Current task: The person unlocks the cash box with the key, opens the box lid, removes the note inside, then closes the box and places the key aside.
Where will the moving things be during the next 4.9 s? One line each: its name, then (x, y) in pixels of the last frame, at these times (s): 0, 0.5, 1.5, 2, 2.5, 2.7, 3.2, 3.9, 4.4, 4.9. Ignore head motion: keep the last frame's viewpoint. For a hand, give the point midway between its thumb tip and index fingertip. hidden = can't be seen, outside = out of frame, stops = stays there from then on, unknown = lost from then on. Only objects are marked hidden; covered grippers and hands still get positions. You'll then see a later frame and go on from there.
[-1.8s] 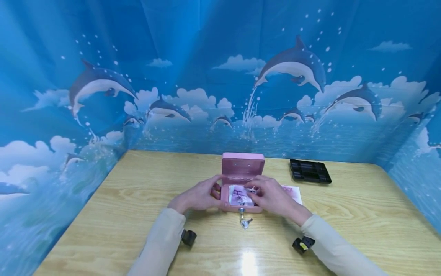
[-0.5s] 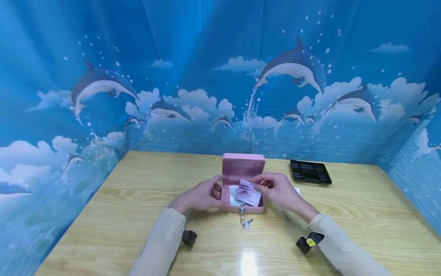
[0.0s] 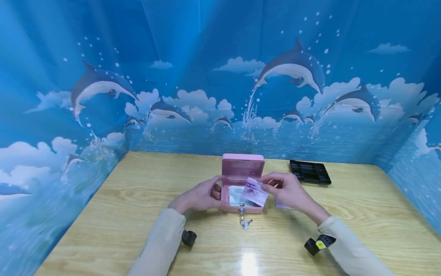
folded purple 5 banknote: (255, 192) (267, 189) (302, 195) (317, 200) stops
right hand: (260, 186) (272, 182) (307, 186) (318, 190) (319, 193) (317, 193) (316, 190) (299, 189) (287, 190) (271, 191)

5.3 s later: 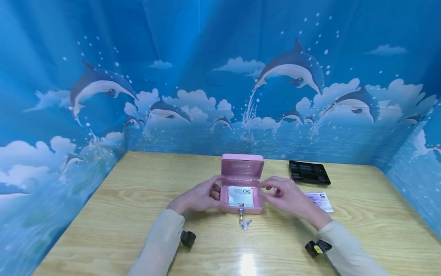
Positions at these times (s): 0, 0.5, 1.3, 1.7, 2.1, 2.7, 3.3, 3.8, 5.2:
folded green 50 banknote: (240, 196) (240, 196) (240, 197) (240, 196) (242, 195) (244, 196) (247, 197) (249, 194) (294, 193)
right hand: (260, 192) (250, 192) (242, 194) (242, 194) (244, 191) (245, 193) (249, 193) (252, 187) (298, 183)

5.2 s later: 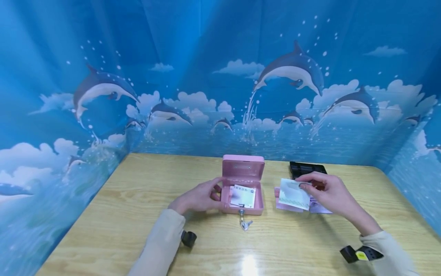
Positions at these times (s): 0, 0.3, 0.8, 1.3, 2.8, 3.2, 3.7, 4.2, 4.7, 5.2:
folded green 50 banknote: (294, 194) (307, 196) (328, 200) (343, 202) (348, 207) stops
right hand: (298, 184) (310, 185) (329, 189) (344, 192) (347, 197) (344, 195) (325, 189) (305, 189) (287, 190) (266, 189)

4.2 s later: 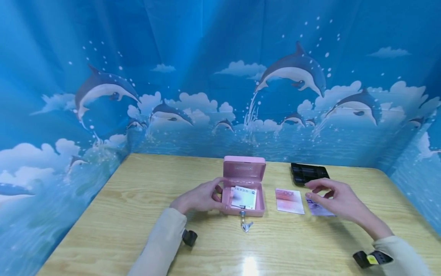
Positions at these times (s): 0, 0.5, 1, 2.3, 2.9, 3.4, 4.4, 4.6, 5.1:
folded white and lilac banknote: (244, 198) (244, 198) (244, 198) (243, 198) (243, 198) (243, 198) (246, 195) (249, 194) (261, 192)
right hand: (306, 190) (288, 191) (267, 191) (243, 195) (243, 193) (245, 196) (248, 189) (251, 187) (262, 183)

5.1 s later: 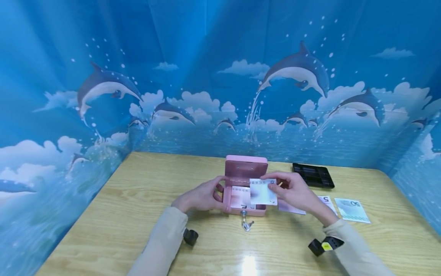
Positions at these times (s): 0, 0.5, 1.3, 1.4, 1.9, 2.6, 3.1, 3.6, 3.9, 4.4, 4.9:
folded white and lilac banknote: (263, 192) (278, 193) (316, 195) (320, 196) (346, 200) (376, 207) (386, 213) stops
right hand: (264, 183) (279, 184) (317, 184) (322, 184) (349, 189) (378, 194) (388, 201) (387, 204) (385, 205) (386, 205) (373, 197)

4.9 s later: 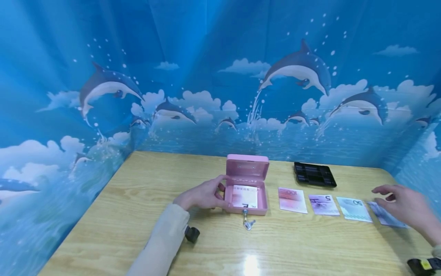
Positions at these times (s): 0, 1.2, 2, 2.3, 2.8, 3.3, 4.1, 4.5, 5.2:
right hand: (376, 197) (299, 194) (266, 192) (256, 190) (247, 196) (244, 192) (245, 191) (249, 193) (251, 187)

